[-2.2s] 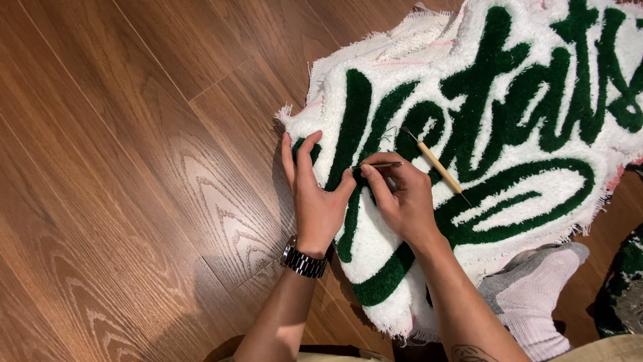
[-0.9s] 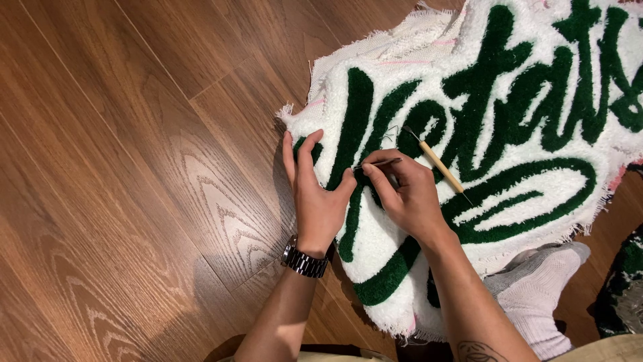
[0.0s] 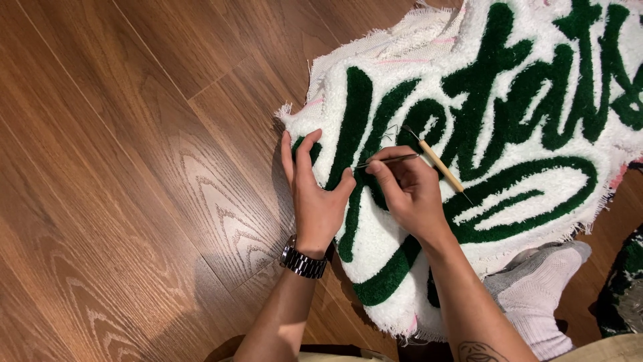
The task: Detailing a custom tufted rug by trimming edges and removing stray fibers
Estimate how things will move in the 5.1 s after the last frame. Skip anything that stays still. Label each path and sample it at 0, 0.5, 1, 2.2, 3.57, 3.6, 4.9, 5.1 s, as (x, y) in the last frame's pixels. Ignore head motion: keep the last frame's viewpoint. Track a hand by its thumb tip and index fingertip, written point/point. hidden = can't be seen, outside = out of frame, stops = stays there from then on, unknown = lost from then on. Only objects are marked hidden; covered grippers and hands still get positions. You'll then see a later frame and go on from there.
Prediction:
metal tweezers: (390, 160) (384, 162) (399, 153) (410, 156) (416, 149) (415, 151) (396, 138) (392, 137)
left hand: (350, 169)/(321, 128) (350, 169)/(320, 127) (353, 167)/(321, 128) (354, 168)/(322, 128) (349, 165)/(320, 129) (348, 163)/(319, 129) (347, 160)/(297, 116) (347, 159)/(298, 115)
right hand: (374, 164)/(374, 158) (370, 165)/(368, 161) (383, 156)/(381, 152) (388, 159)/(387, 153) (398, 151)/(398, 145) (397, 152)/(397, 146) (378, 140)/(378, 134) (378, 139)/(376, 135)

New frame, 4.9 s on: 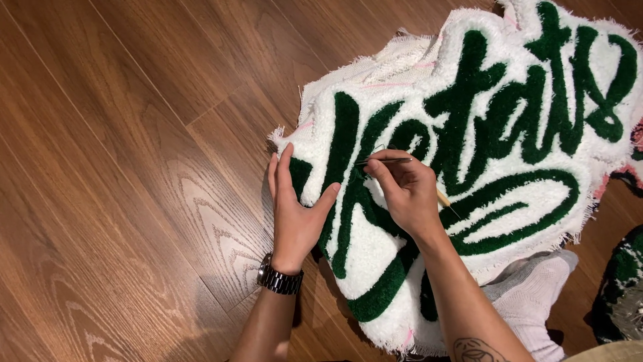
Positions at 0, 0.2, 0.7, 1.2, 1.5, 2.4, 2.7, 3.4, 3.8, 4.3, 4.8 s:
metal tweezers: (387, 161) (383, 160) (393, 157) (397, 154) (397, 155) (374, 162) (378, 170) (384, 171) (398, 149) (422, 125) (394, 152)
left hand: (341, 183)/(292, 142) (341, 182)/(294, 141) (344, 167)/(292, 130) (349, 161)/(297, 119) (352, 158)/(300, 117) (307, 205)/(299, 187) (292, 223)/(285, 204) (288, 203)/(283, 185) (292, 201)/(288, 183) (304, 204)/(294, 184) (315, 208)/(300, 184)
right hand: (370, 163)/(370, 158) (370, 162)/(368, 158) (377, 159)/(376, 153) (380, 159)/(380, 149) (381, 161)/(381, 151) (371, 166)/(365, 160) (362, 174)/(366, 174) (373, 182)/(373, 169) (393, 155)/(389, 148) (411, 124)/(395, 140) (393, 138)/(384, 154)

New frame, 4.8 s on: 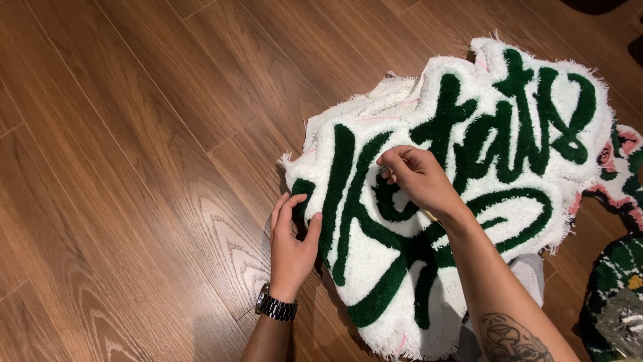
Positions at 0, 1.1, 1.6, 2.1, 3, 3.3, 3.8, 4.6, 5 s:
metal tweezers: (388, 166) (384, 155) (382, 156) (380, 160) (372, 157) (388, 136) (397, 131) (444, 123) (409, 152)
right hand: (386, 154)/(380, 169) (372, 157)/(371, 154) (370, 163)/(368, 158) (370, 165)/(368, 162) (364, 164)/(362, 160) (375, 144)/(372, 142) (382, 138)/(378, 136) (443, 115)/(431, 125) (395, 157)/(394, 147)

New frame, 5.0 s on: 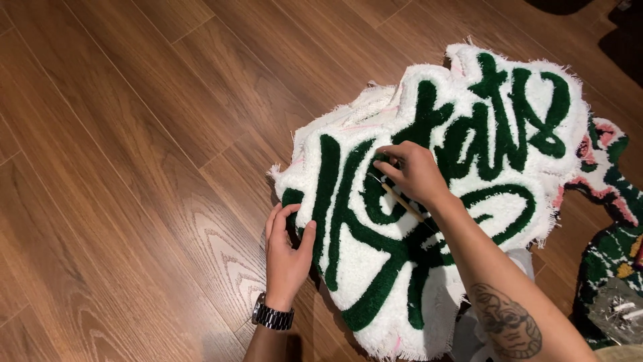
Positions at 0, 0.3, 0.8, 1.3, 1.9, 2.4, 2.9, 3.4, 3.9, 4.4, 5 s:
white tufted rug with green lettering: (424, 199) (424, 199) (424, 199) (424, 199) (424, 199) (424, 199) (424, 199) (424, 199) (422, 206) (424, 214) (473, 261)
metal tweezers: (393, 159) (392, 153) (394, 186) hidden hidden hidden hidden hidden hidden hidden hidden
wooden double-ended needle tool: (402, 201) (402, 201) (389, 207) (357, 164) (352, 163) (349, 165) (350, 163) (503, 190) (577, 204) (574, 238) outside
small clump of green yarn fibers: hidden hidden hidden hidden hidden hidden hidden hidden hidden (364, 158) (234, 176)
left hand: (313, 226)/(302, 209) (314, 220)/(302, 205) (314, 220)/(303, 206) (317, 219)/(305, 203) (318, 220)/(305, 204) (318, 221)/(306, 204) (318, 220)/(305, 205) (320, 230)/(307, 211) (356, 198)/(347, 179) (362, 162)/(359, 160) (230, 183)/(231, 181)
right hand: (379, 165)/(379, 155) (386, 158)/(383, 145) (390, 203)/(391, 195) (375, 149)/(380, 148) (372, 149)/(374, 145) (365, 151)/(368, 147) (367, 150)/(368, 140) (548, 142)/(543, 150) (534, 180)/(534, 197) (553, 168)/(541, 185) (620, 125)/(600, 118)

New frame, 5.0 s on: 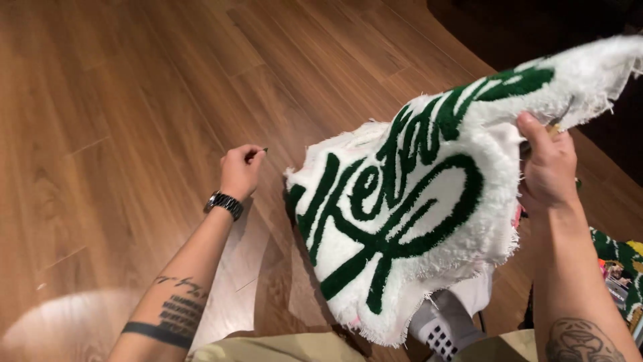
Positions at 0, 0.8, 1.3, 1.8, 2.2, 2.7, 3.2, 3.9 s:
white tufted rug with green lettering: (422, 201) (277, 246) (292, 259) (270, 250) stops
wooden double-ended needle tool: (552, 129) (134, 267) outside (281, 294) (357, 249) (350, 254) (353, 245) (357, 239)
small clump of green yarn fibers: (264, 150) outside (11, 275) (86, 273) hidden hidden hidden hidden
left hand: (261, 154)/(261, 154) outside (13, 283)/(14, 278) (88, 278)/(90, 274) (158, 241)/(160, 239) (238, 215)/(235, 212) (279, 262)/(239, 234) (292, 272)/(254, 237)
right hand: (527, 121)/(518, 119) (105, 281)/(107, 294) outside (259, 284)/(265, 272) (348, 240)/(349, 241) (341, 248)/(343, 245) (343, 237)/(346, 240) (350, 234)/(355, 244)

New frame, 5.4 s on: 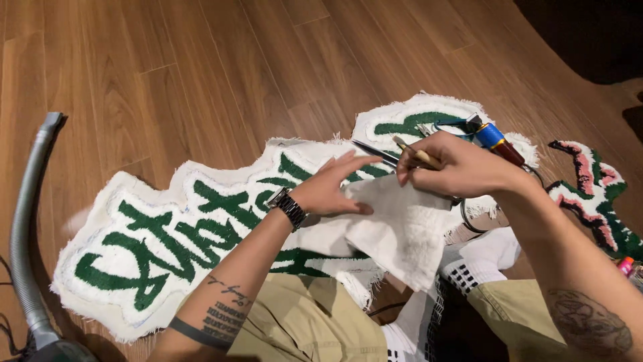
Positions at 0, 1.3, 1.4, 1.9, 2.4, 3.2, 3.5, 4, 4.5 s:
metal tweezers: hidden hidden (325, 153) (311, 161) hidden hidden hidden (396, 129) (396, 129)
wooden double-ended needle tool: (420, 155) (339, 144) (322, 151) (303, 159) (352, 143) (389, 122) (404, 113) stops
wooden-handled awl: (407, 145) (407, 145) (407, 145) (407, 145) (407, 145) hidden hidden (335, 145) (326, 166)
off-white cloth scrap: (400, 223) (309, 194) (306, 192) (315, 187) stops
left hand: (367, 212)/(375, 164) (263, 190)/(258, 183) (264, 182)/(256, 175) (275, 170)/(272, 165) (287, 176)/(285, 169) (337, 198)/(336, 173) (319, 177)/(317, 164) (287, 157)/(285, 154) (283, 151)/(284, 150)
right hand: (413, 179)/(414, 186) (336, 157)/(341, 156) (324, 163)/(328, 163) (305, 173)/(309, 172) (359, 150)/(358, 160) (405, 133)/(407, 139) (382, 127)/(384, 123) (336, 138)/(329, 144) (322, 158)/(316, 147)

